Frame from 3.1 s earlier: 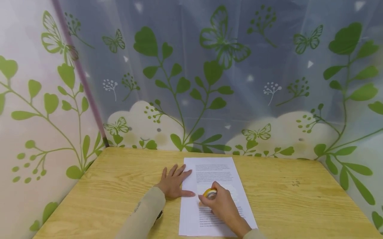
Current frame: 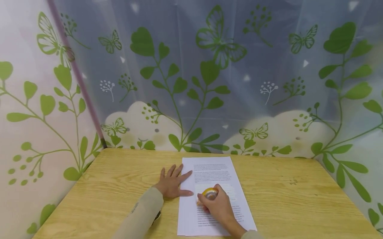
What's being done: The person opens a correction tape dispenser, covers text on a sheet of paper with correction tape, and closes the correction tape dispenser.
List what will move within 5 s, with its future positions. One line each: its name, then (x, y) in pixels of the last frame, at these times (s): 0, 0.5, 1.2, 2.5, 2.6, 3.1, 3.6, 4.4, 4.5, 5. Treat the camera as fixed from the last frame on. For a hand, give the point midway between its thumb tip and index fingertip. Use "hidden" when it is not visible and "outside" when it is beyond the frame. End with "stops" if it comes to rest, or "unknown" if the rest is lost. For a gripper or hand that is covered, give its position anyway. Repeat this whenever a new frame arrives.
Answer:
yellow correction tape dispenser: (209, 194) (208, 195) (210, 195) (216, 194) (216, 194) (220, 194) (222, 195) stops
right hand: (203, 188) (202, 190) (204, 191) (210, 191) (210, 191) (214, 190) stops

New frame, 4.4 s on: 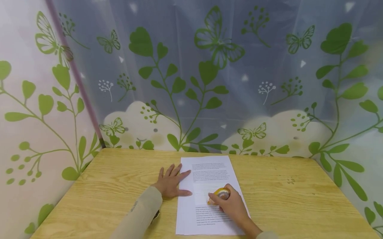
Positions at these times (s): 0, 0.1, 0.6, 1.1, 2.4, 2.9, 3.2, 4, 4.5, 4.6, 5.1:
yellow correction tape dispenser: (221, 195) (221, 194) (222, 194) (224, 194) (224, 194) (225, 192) (225, 190) (224, 177) (220, 175) stops
right hand: (214, 190) (214, 190) (215, 190) (217, 190) (218, 190) (225, 181) (227, 179) (226, 170) (223, 168) stops

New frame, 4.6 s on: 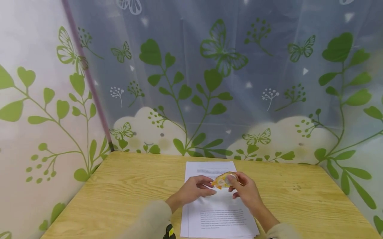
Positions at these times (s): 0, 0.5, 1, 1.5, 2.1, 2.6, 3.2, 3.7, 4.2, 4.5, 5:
yellow correction tape dispenser: (224, 180) (223, 181) (224, 182) (223, 185) (225, 188) (224, 193) (234, 181) (255, 176) (255, 178) (255, 180) (254, 183)
left hand: (213, 183) (219, 185) (215, 187) (212, 185) (212, 185) (212, 185) (194, 165) (185, 166) (187, 171) stops
right hand: (226, 172) (226, 174) (227, 175) (227, 177) (228, 177) (222, 182) (236, 175) (249, 173) (249, 178) (249, 179) (248, 183)

